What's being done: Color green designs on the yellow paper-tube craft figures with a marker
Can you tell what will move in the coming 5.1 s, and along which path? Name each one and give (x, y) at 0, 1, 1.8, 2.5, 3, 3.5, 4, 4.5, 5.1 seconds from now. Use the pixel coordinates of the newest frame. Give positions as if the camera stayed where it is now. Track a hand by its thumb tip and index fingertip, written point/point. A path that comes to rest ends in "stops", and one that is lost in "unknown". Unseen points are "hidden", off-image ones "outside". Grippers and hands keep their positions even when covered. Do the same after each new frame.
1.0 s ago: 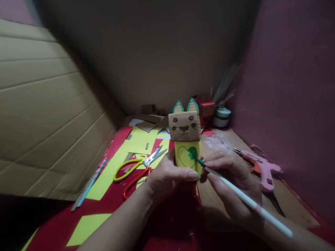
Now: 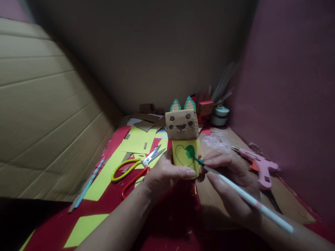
white paintbrush with green tip: (243, 195) (245, 199) (245, 198) (244, 196) (240, 193) (237, 193) (236, 193) (236, 193) (232, 193)
left hand: (198, 175)/(203, 158) (200, 175)/(198, 155) (200, 176)/(199, 161) (200, 175)/(201, 158) (200, 174)/(200, 158) (200, 176)/(200, 153) (200, 176)/(200, 154) (200, 175)/(199, 151) (201, 178)/(198, 155)

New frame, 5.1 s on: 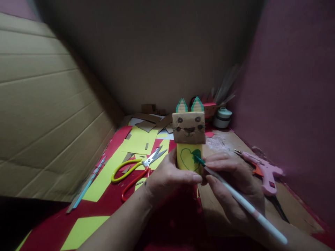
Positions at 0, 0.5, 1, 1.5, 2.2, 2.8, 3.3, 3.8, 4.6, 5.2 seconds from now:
white paintbrush with green tip: (241, 199) (245, 200) (246, 204) (246, 203) (244, 204) (245, 205) (249, 206) stops
left hand: (206, 182)/(203, 158) (207, 180)/(203, 160) (203, 178)/(202, 160) stops
right hand: (209, 177)/(207, 171) (212, 178)/(210, 170) (210, 179)/(207, 172) (211, 181)/(208, 174) (209, 182)/(204, 179) (211, 181)/(208, 178) (212, 183)/(209, 177) stops

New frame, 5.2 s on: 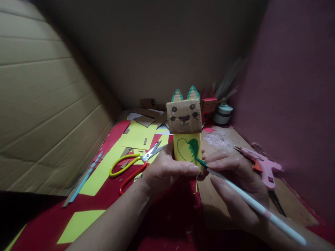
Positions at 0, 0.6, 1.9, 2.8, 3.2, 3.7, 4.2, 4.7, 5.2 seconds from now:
left hand: (201, 171)/(200, 153) (203, 173)/(201, 153) (204, 170)/(202, 151) (204, 170)/(201, 152) (204, 171)/(202, 152) (191, 145)/(201, 148) (202, 172)/(199, 149) (204, 170)/(200, 145) (204, 171)/(201, 147)

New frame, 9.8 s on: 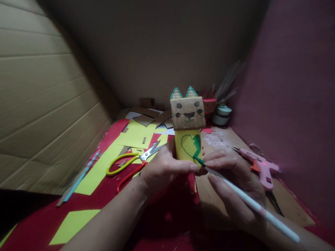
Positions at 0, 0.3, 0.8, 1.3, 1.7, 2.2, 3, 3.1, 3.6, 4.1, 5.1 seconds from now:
left hand: (204, 171)/(200, 144) (204, 171)/(201, 145) (207, 169)/(203, 143) (206, 171)/(203, 146) (205, 173)/(201, 145) (207, 174)/(203, 149) (208, 171)/(205, 153) (208, 171)/(204, 155) (208, 174)/(203, 147) (207, 175)/(201, 146) (209, 175)/(202, 152)
right hand: (211, 174)/(207, 171) (210, 176)/(206, 173) (209, 173)/(211, 166) (210, 171)/(210, 163) (212, 173)/(207, 170) (209, 175)/(207, 167) (211, 173)/(210, 167) (209, 173)/(209, 165) (211, 173)/(210, 164) (211, 171)/(208, 172) (210, 172)/(206, 173)

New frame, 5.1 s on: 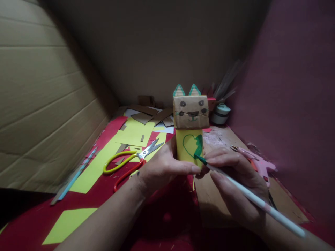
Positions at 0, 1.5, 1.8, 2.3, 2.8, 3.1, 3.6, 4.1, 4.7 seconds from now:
white paintbrush with green tip: (250, 195) (246, 190) (248, 193) (249, 194) (253, 196) (250, 193) (248, 194) (245, 189) (246, 194)
right hand: (210, 171)/(206, 171) (210, 168)/(213, 157) (211, 170)/(212, 163) (212, 170)/(213, 162) (215, 169)/(214, 165) (214, 169)/(217, 160) (211, 171)/(213, 164) (210, 165)/(213, 159) (209, 172)/(210, 165)

